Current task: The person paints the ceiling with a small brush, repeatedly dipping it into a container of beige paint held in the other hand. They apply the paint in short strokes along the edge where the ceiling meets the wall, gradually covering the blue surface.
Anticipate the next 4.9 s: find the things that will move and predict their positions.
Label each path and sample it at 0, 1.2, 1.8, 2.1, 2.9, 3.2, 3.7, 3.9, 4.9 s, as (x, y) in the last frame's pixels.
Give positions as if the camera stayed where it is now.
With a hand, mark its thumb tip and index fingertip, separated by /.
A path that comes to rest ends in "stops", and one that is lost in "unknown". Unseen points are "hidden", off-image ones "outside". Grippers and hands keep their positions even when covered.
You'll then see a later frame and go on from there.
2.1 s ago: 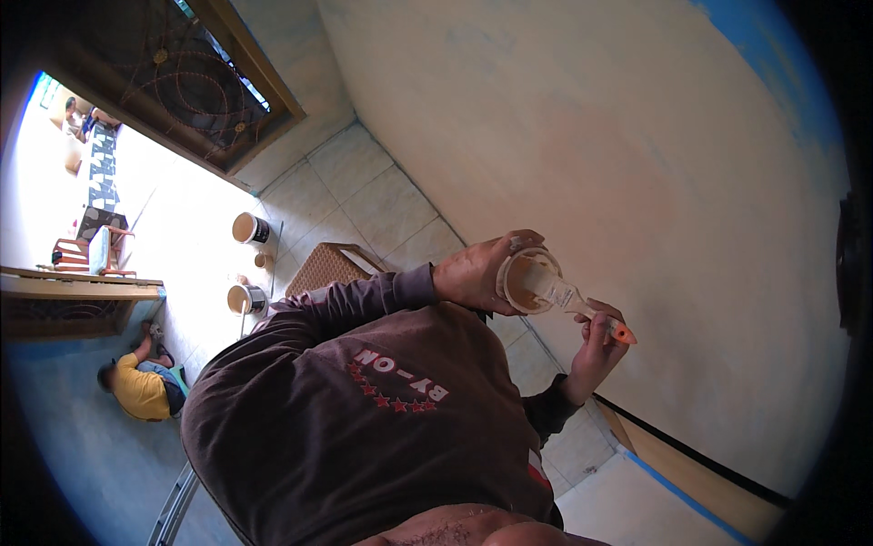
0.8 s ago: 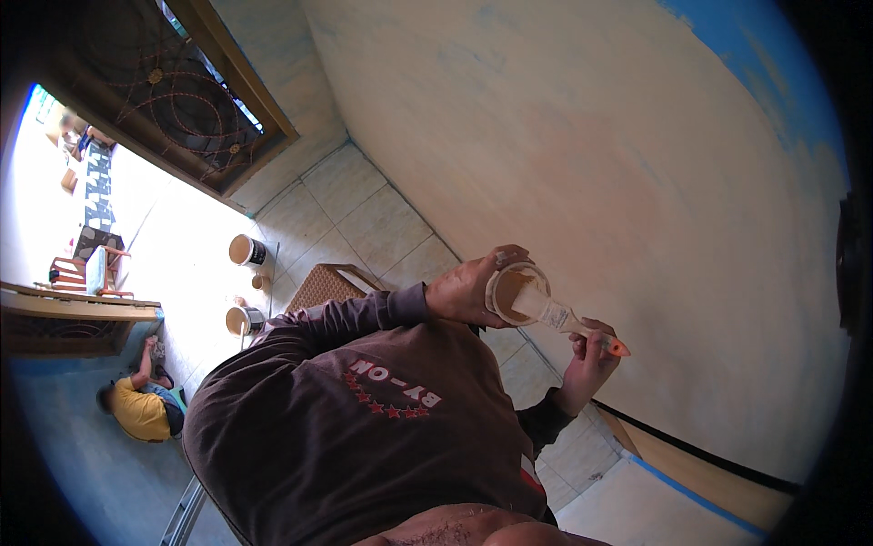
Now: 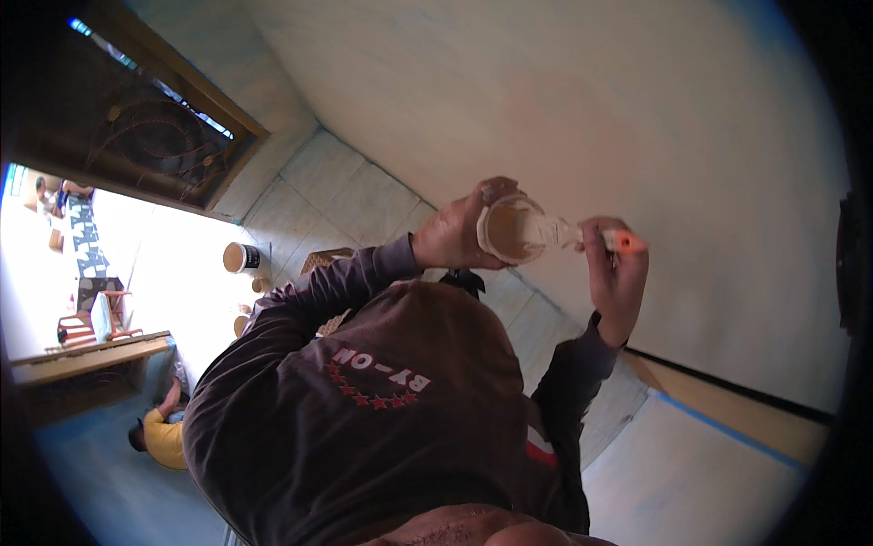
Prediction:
small paintbrush with orange-tipped handle: (576, 236) (551, 233) (565, 252) (557, 255) (549, 254) (549, 256) (549, 260) (550, 261) (559, 275)
left hand: (506, 265)/(509, 183) (500, 263)/(515, 199) (510, 259)/(527, 183) (508, 259)/(528, 180) (505, 260)/(524, 184) (504, 263)/(524, 183) (503, 261)/(526, 202) (504, 263)/(527, 198) (510, 263)/(530, 194)
right hand: (587, 227)/(583, 230) (536, 233)/(547, 234) (554, 253)/(565, 248) (551, 256)/(557, 251) (539, 253)/(548, 249) (539, 253)/(548, 249) (543, 261)/(550, 255) (543, 263)/(550, 258) (554, 281)/(564, 275)

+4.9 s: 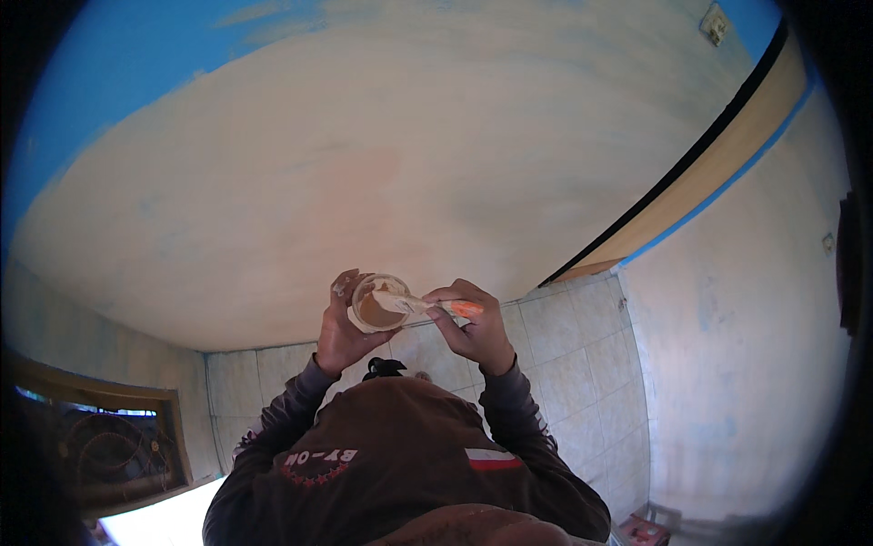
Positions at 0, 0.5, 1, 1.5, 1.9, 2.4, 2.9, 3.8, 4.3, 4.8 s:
clear plastic paint cup: (379, 303) (378, 302) (378, 300) (380, 302) (380, 302) (381, 301) (381, 302) (382, 303) (385, 300) (456, 225)
small paintbrush with orange-tipped handle: (424, 304) (422, 309) (422, 314) (425, 317) (429, 311) (424, 314) (429, 316) (430, 317) (437, 304) (563, 200)
right hand: (426, 311)/(427, 301) (426, 315)/(425, 306) (426, 321)/(425, 311) (428, 322)/(427, 314) (432, 319)/(432, 310) (427, 319)/(427, 311) (430, 321)/(430, 313) (432, 320)/(431, 311) (439, 308)/(440, 301) (620, 190)/(591, 192)

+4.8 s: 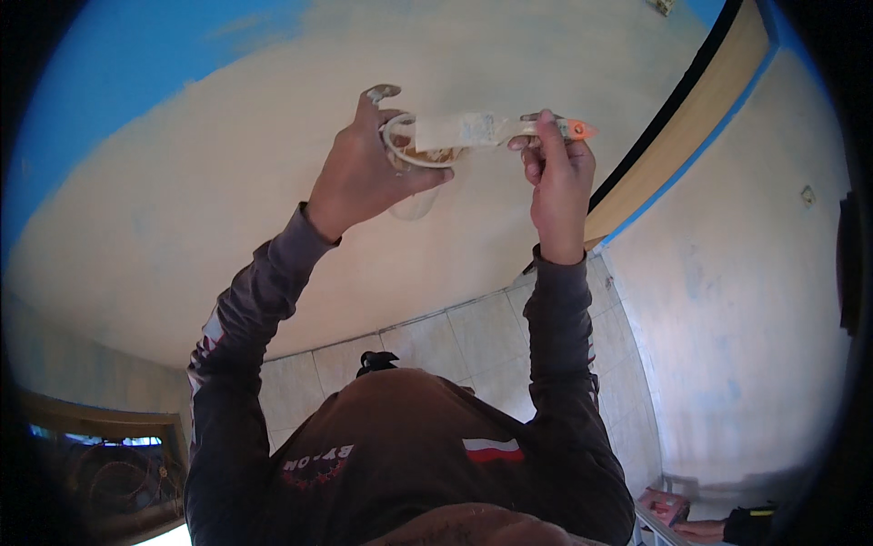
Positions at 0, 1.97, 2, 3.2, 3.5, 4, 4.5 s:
clear plastic paint cup: (417, 161) (417, 148) (416, 150) (403, 153) (398, 156) (393, 157) (387, 159)
left hand: (443, 175)/(398, 90) (439, 157)/(396, 87) (438, 157)/(394, 87) (422, 160)/(378, 97) (416, 159)/(374, 100) (411, 161)/(369, 104) (399, 163)/(364, 107)
right hand: (543, 114)/(522, 123) outside outside outside outside outside outside

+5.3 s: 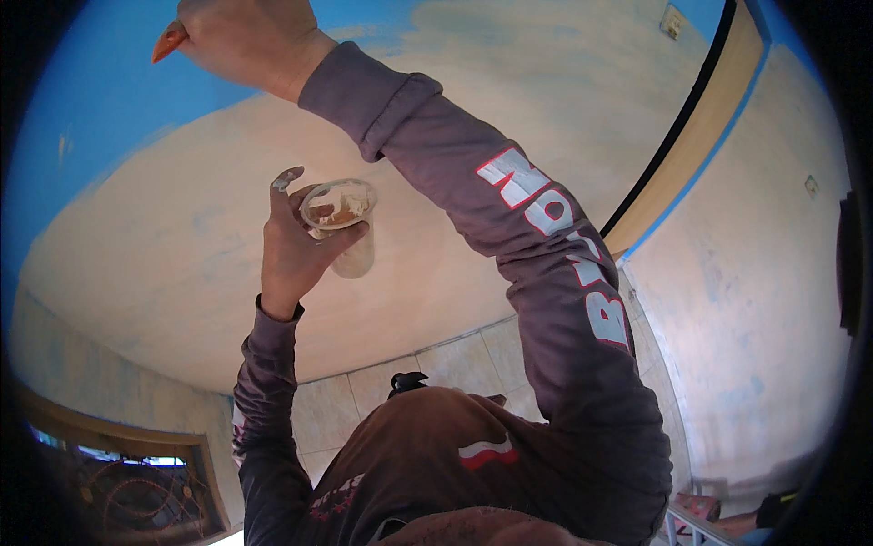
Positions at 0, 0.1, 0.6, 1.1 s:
small paintbrush with orange-tipped handle: (173, 37) (177, 27) outside outside
right hand: (165, 32)/(204, 16) (163, 27)/(200, 13) outside outside

